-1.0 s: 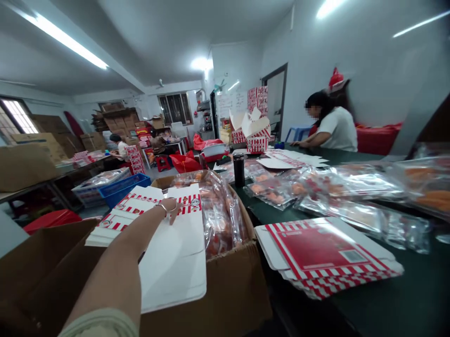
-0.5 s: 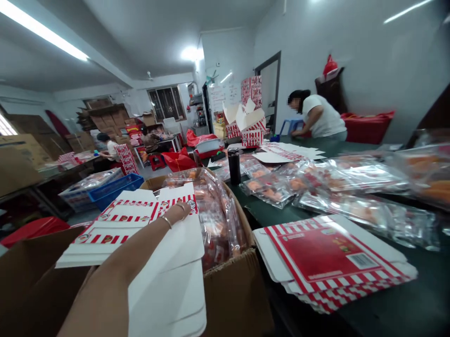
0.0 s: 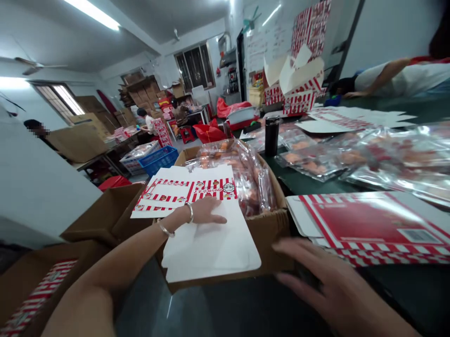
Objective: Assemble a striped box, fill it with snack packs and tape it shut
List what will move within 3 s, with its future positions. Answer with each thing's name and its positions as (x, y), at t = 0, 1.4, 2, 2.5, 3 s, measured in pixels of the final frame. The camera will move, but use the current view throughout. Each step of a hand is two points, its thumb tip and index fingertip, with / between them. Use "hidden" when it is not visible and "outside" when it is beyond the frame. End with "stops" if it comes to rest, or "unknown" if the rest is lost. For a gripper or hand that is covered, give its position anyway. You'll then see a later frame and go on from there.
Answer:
red-and-white striped box: (197, 213) (216, 333) (207, 276) hidden hidden

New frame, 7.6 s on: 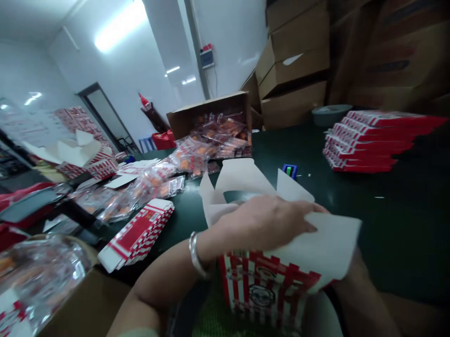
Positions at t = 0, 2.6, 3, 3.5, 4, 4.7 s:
red-and-white striped box: (271, 257) (241, 226) (256, 212) (270, 209) (294, 222) (296, 212)
left hand: (308, 225)/(297, 224) (220, 239)/(224, 206) (262, 252)/(279, 216) (292, 188)/(299, 191) (315, 210)/(324, 210) (333, 208)/(331, 202)
right hand: (302, 212)/(298, 201) (272, 252)/(261, 215) (299, 230)/(281, 200) (300, 232)/(289, 200) (319, 232)/(327, 201) (329, 223)/(356, 184)

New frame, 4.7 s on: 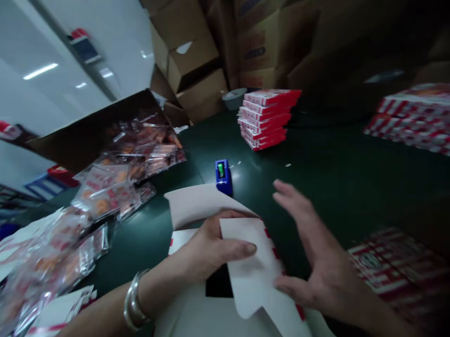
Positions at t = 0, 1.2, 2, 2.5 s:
red-and-white striped box: (225, 271) (221, 281) (220, 269) (236, 287)
left hand: (261, 249)/(258, 222) (188, 287)/(207, 263) (196, 245)/(212, 219) (202, 293)/(216, 262)
right hand: (264, 275)/(271, 197) (251, 275)/(227, 250) (232, 221)/(209, 216) (228, 255)/(206, 212)

